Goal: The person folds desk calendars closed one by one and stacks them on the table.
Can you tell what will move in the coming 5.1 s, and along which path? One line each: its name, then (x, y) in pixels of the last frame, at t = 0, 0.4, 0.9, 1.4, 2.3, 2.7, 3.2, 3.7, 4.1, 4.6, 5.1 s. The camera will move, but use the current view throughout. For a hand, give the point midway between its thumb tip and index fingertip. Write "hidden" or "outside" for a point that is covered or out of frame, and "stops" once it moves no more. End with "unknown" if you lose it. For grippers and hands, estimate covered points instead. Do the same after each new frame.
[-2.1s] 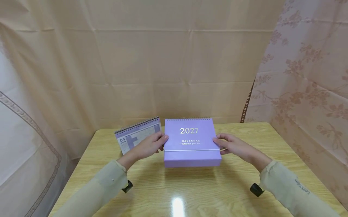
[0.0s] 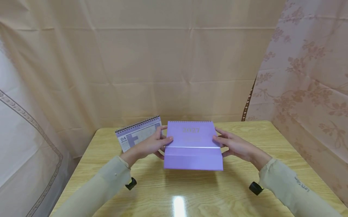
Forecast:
purple 2027 desk calendar: (192, 144) (193, 145) (194, 145) (196, 146) (198, 149) (199, 150) stops
left hand: (172, 132) (172, 133) (173, 134) (175, 135) (178, 141) (181, 144) (182, 146) stops
right hand: (214, 132) (215, 132) (214, 133) (214, 134) (215, 139) (215, 143) (216, 144) (216, 145) stops

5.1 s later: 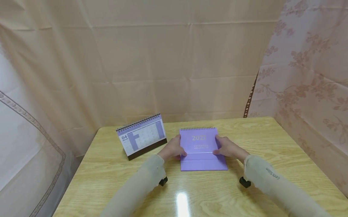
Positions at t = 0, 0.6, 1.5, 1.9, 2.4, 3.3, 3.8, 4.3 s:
left hand: (184, 145) (184, 144) (186, 154) stops
right hand: (215, 144) (216, 145) (216, 152) (216, 154) (216, 154) (216, 154) (216, 153) (212, 148)

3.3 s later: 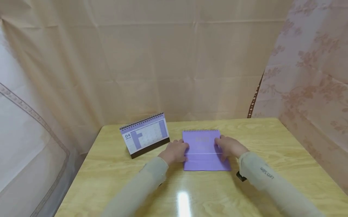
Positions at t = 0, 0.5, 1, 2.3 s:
left hand: (189, 155) (189, 154) (188, 153) (139, 130)
right hand: (219, 154) (219, 153) (215, 149) (185, 125)

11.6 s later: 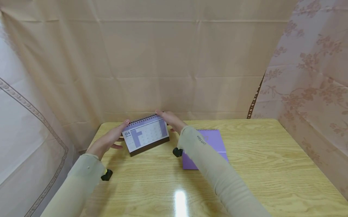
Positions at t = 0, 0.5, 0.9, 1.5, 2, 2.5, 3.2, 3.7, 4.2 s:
left hand: (131, 123) (131, 124) (131, 125) (131, 126) (129, 120) (129, 119) (125, 116) stops

